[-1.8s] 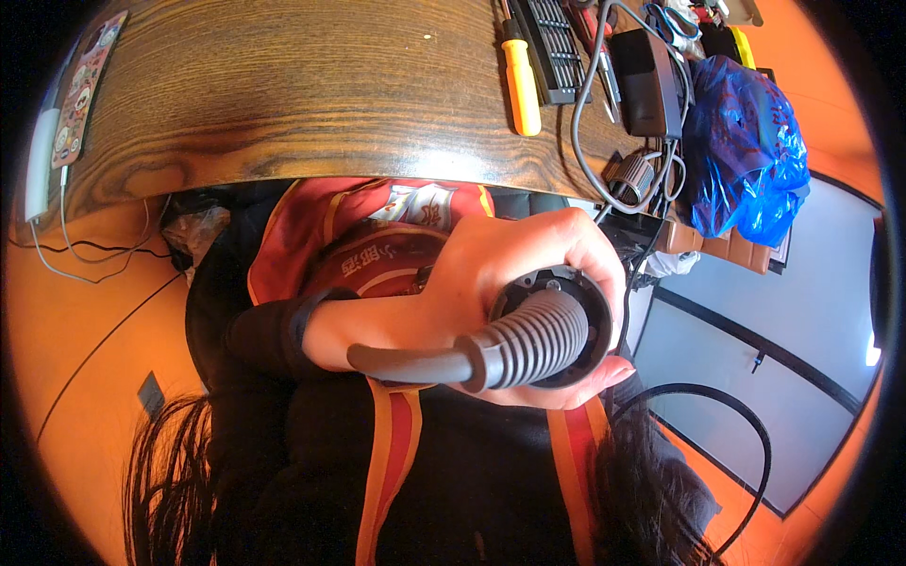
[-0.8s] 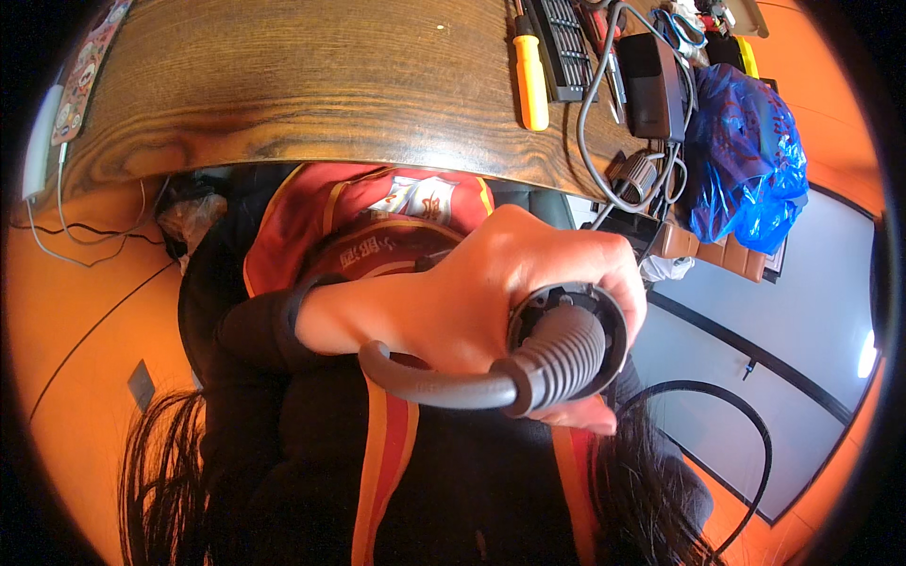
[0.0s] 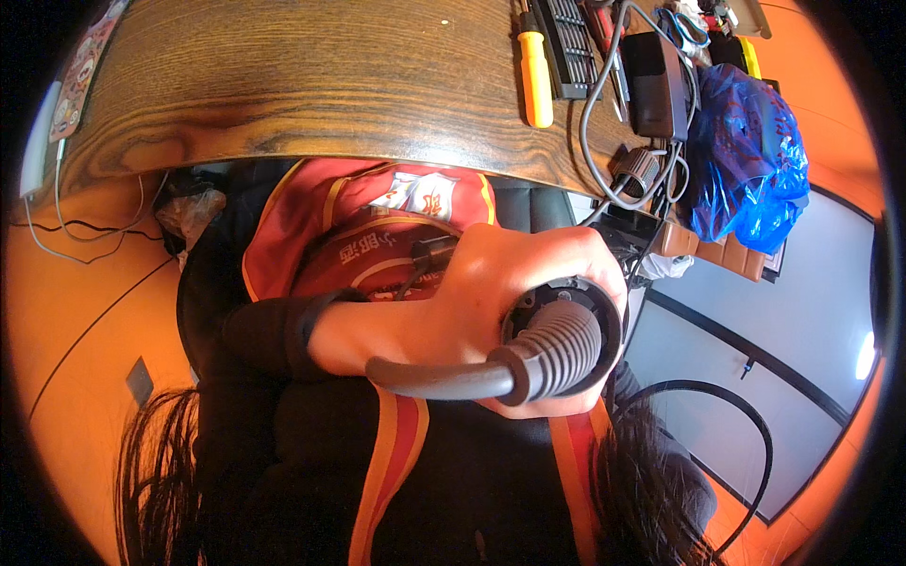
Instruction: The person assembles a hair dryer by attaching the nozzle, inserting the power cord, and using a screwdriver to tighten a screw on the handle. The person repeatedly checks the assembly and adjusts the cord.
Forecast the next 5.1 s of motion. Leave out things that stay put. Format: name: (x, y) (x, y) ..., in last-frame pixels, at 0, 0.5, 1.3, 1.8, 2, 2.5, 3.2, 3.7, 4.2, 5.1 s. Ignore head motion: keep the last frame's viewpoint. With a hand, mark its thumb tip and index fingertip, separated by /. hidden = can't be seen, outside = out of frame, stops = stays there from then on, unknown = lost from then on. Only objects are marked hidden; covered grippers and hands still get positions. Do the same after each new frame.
grey and pink hair dryer: (563, 333) (550, 310) (527, 282) (558, 333) (556, 331) (539, 371) (543, 376) (541, 364) (516, 235) (565, 13)
grey tubular handle sleeve: hidden hidden hidden hidden hidden (494, 251) (500, 256) (498, 253) (325, 134) (276, 243)
grey power cord: (432, 381) (424, 318) (396, 297) (423, 360) (430, 373) (407, 455) (414, 455) (412, 434) (261, 273) (306, 337)
left hand: (603, 390)/(617, 329) (600, 355)/(602, 304) (575, 327)/(583, 268) (565, 411)/(617, 309) (589, 391)/(609, 325) (578, 415)/(598, 356) (581, 417)/(594, 367) (573, 408)/(593, 357) (153, 87)/(206, 58) (274, 164)/(437, 130)
right hand: (539, 263)/(497, 251) (534, 266)/(491, 254) (532, 260)/(494, 256) (521, 260)/(485, 270) (517, 260)/(483, 271) (508, 259)/(477, 274) (510, 258)/(476, 269) (509, 259)/(477, 268) (622, 283)/(514, 214) (747, 33)/outside

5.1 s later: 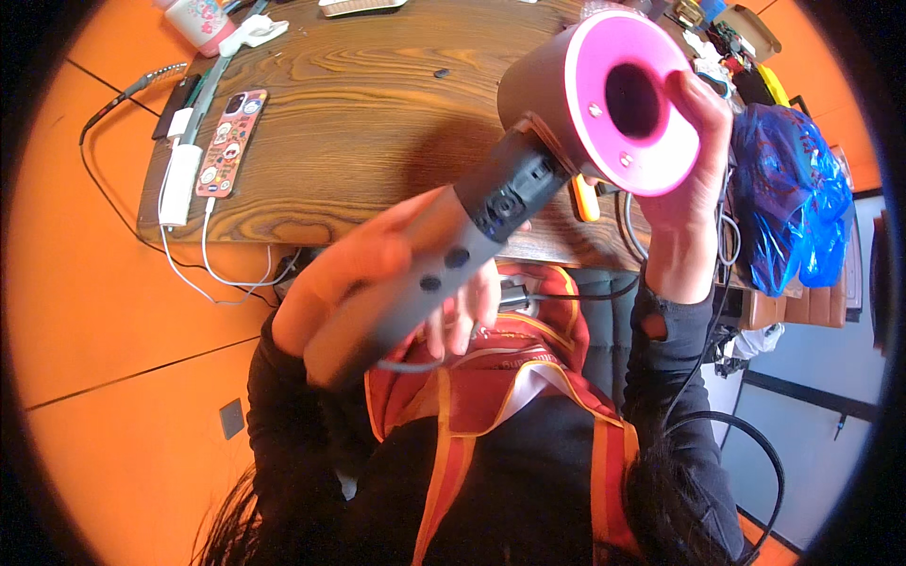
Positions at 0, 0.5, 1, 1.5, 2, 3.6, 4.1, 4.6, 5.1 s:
grey and pink hair dryer: (559, 139) (472, 70) (456, 56) (388, 63) (203, 77) (275, 127) stops
grey tubular handle sleeve: (403, 290) (458, 234) (473, 204) (465, 203) (505, 260) (425, 264) (409, 238) (467, 366) (466, 380)
grey power cord: (411, 366) (492, 322) (621, 290) (621, 290) (427, 193) (319, 201) (499, 269) (514, 328) (511, 340)
left hand: (408, 243)/(499, 231) (483, 185)/(496, 132) (387, 47)/(493, 55) (299, 30)/(395, 4) (147, 64)/(195, 23) (397, 292)/(396, 256) (369, 243)/(441, 223) (406, 360)/(495, 366) (406, 380)/(500, 375)
right hand: (694, 82)/(629, 56) (567, 184)/(536, 154) (455, 308)/(451, 253) (484, 313)/(473, 259) (536, 322)/(540, 267) (473, 330)/(449, 302) (521, 358)/(524, 332) (543, 404)/(540, 421) (540, 419)/(530, 437)

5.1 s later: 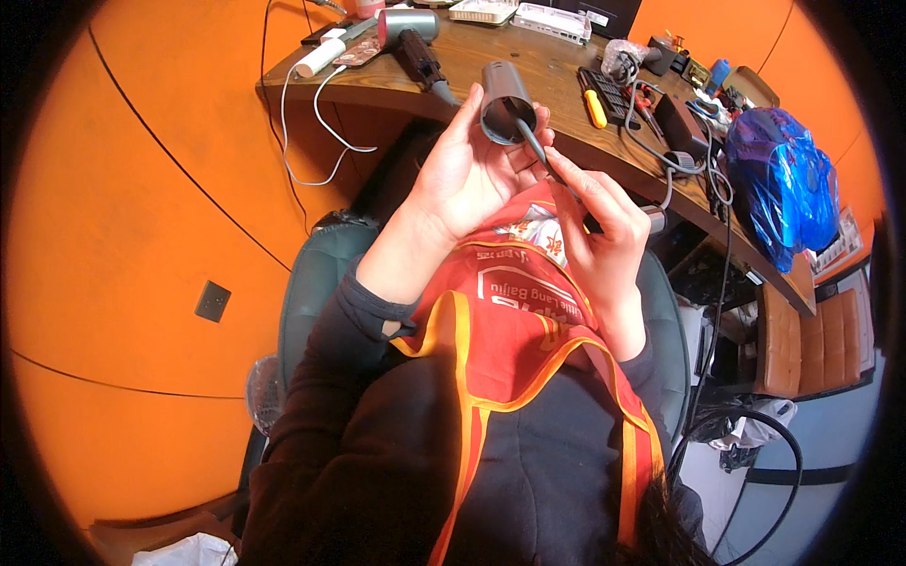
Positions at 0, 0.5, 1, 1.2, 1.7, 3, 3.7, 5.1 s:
grey tubular handle sleeve: (505, 102) (514, 109) (516, 110) (522, 114) (539, 126) (532, 135) (527, 136) (452, 119)
grey power cord: (538, 149) (537, 147) (536, 135) (536, 135) (667, 206) (565, 209) (558, 208) (517, 182)
left hand: (467, 86)/(530, 100) (476, 91)/(535, 104) (480, 91)/(542, 104) (484, 92)/(544, 108) (516, 115)/(559, 129) (539, 137)/(554, 149) (524, 135)/(545, 147) (446, 112)/(470, 128)
right hand: (561, 190)/(553, 153) (537, 180)/(542, 157) (525, 166)/(527, 145) (526, 168)/(529, 149) (541, 183)/(547, 170) (555, 206)/(561, 201) (543, 196)/(563, 180) (535, 223)/(544, 216)

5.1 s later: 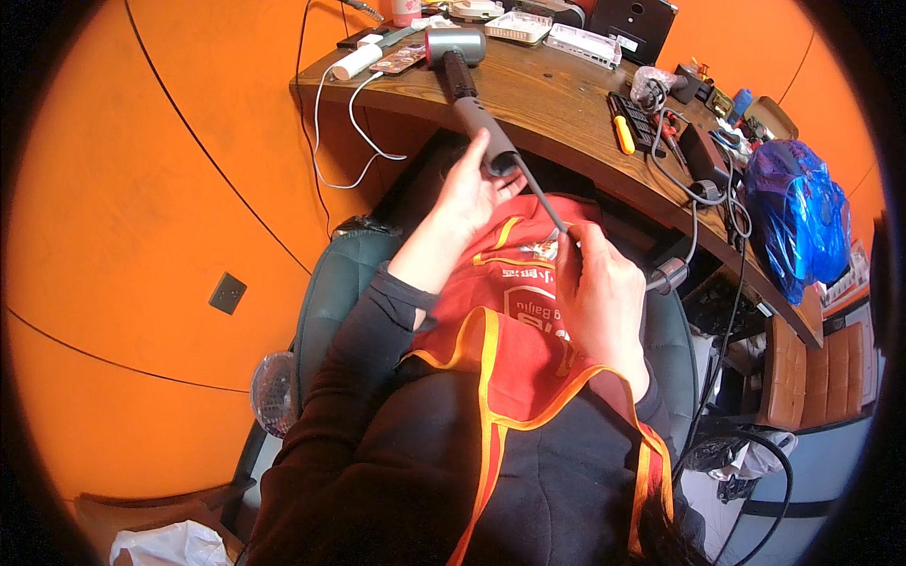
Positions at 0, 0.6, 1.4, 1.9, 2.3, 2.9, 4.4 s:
grey and pink hair dryer: (454, 57) (454, 57) (481, 64) (405, 14) (414, 71) (483, 100) (473, 60)
grey tubular handle sleeve: (486, 134) (464, 87) (471, 108) (455, 108) (469, 122) (483, 138) (513, 124)
grey power cord: (545, 202) (537, 199) (478, 260) (533, 288) (557, 245) (541, 251) (565, 240)
left hand: (480, 127)/(502, 145) (450, 76)/(473, 89) (464, 70)/(487, 83) (425, 69)/(469, 41) (430, 67)/(458, 73) (466, 91)/(498, 100) (493, 62)/(515, 81)
right hand: (563, 244)/(573, 237) (562, 260)/(577, 266) (523, 354)/(539, 350) (530, 275)/(549, 272) (545, 252)/(545, 300) (527, 268)/(536, 308) (561, 249)/(558, 298)

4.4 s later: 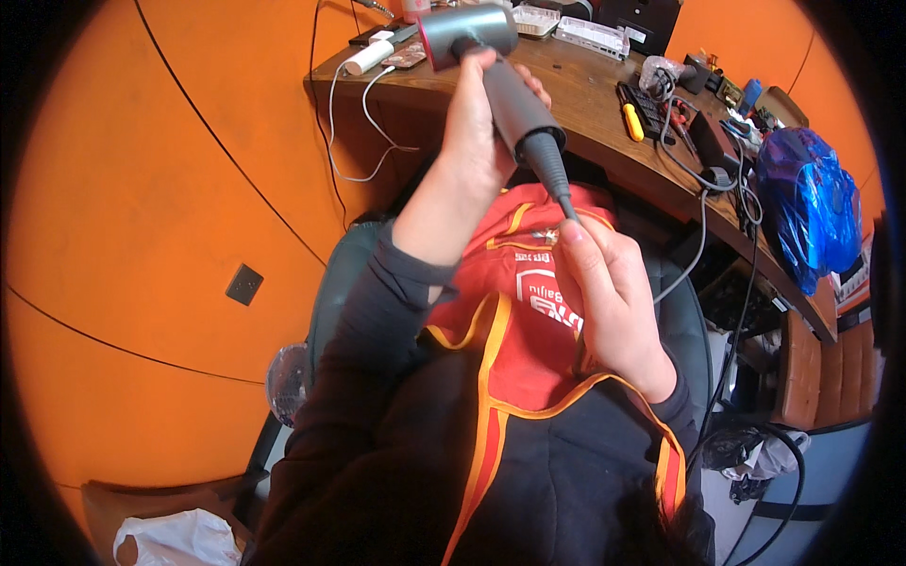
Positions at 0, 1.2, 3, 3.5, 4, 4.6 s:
grey and pink hair dryer: (471, 42) (472, 75) outside outside (687, 45) (672, 69)
grey tubular handle sleeve: (520, 109) (520, 111) (559, 194) (562, 211) (608, 246) (599, 257)
grey power cord: (571, 215) (639, 184) (587, 376) (584, 383) (602, 385) (587, 382)
left hand: (497, 50)/(520, 68) (488, 60)/(518, 71) (571, 152)/(605, 95) (606, 180)/(631, 113) (652, 260)/(657, 223) (613, 299)/(629, 266)
right hand: (566, 224)/(566, 274) (656, 177)/(669, 262) unknown

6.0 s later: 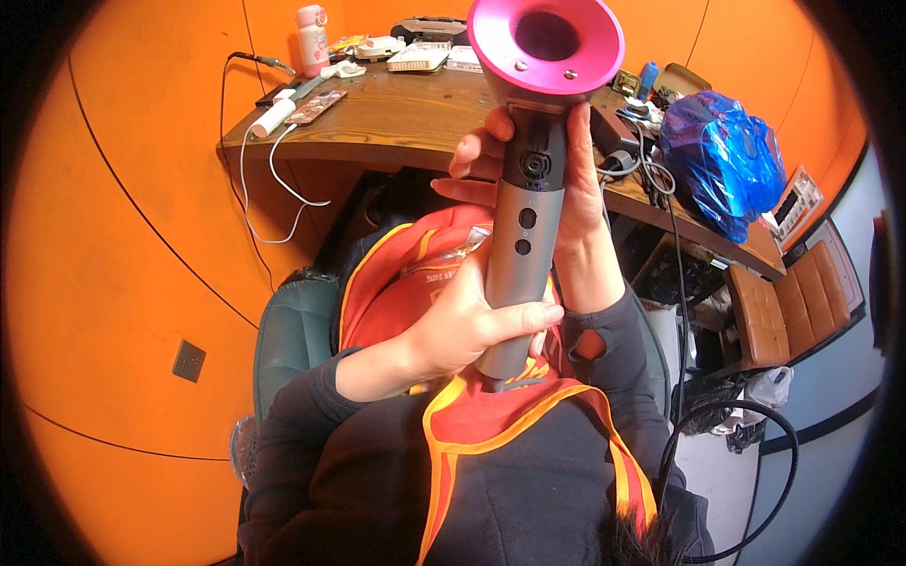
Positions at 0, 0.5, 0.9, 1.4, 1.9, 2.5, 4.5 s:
grey and pink hair dryer: (542, 93) (542, 100) (589, 107) (574, 105) (581, 120) (600, 140) (586, 115)
grey tubular handle sleeve: (517, 276) (514, 265) (533, 271) (528, 281) (525, 275) (537, 268) (515, 287)
grey power cord: (521, 383) (517, 378) (528, 355) (529, 367) (515, 371) (524, 367) (540, 357)
left hand: (558, 314)/(550, 260) (547, 289)/(529, 246) (555, 306)/(534, 263) (559, 312)/(545, 260) (548, 311)/(534, 260) (546, 308)/(528, 257) (542, 315)/(539, 262)
right hand: (597, 102)/(505, 128) (528, 121)/(493, 130) (577, 99)/(554, 118) (563, 126)/(532, 138) (551, 150)/(533, 159) (645, 186)/(533, 148) (665, 57)/(603, 44)

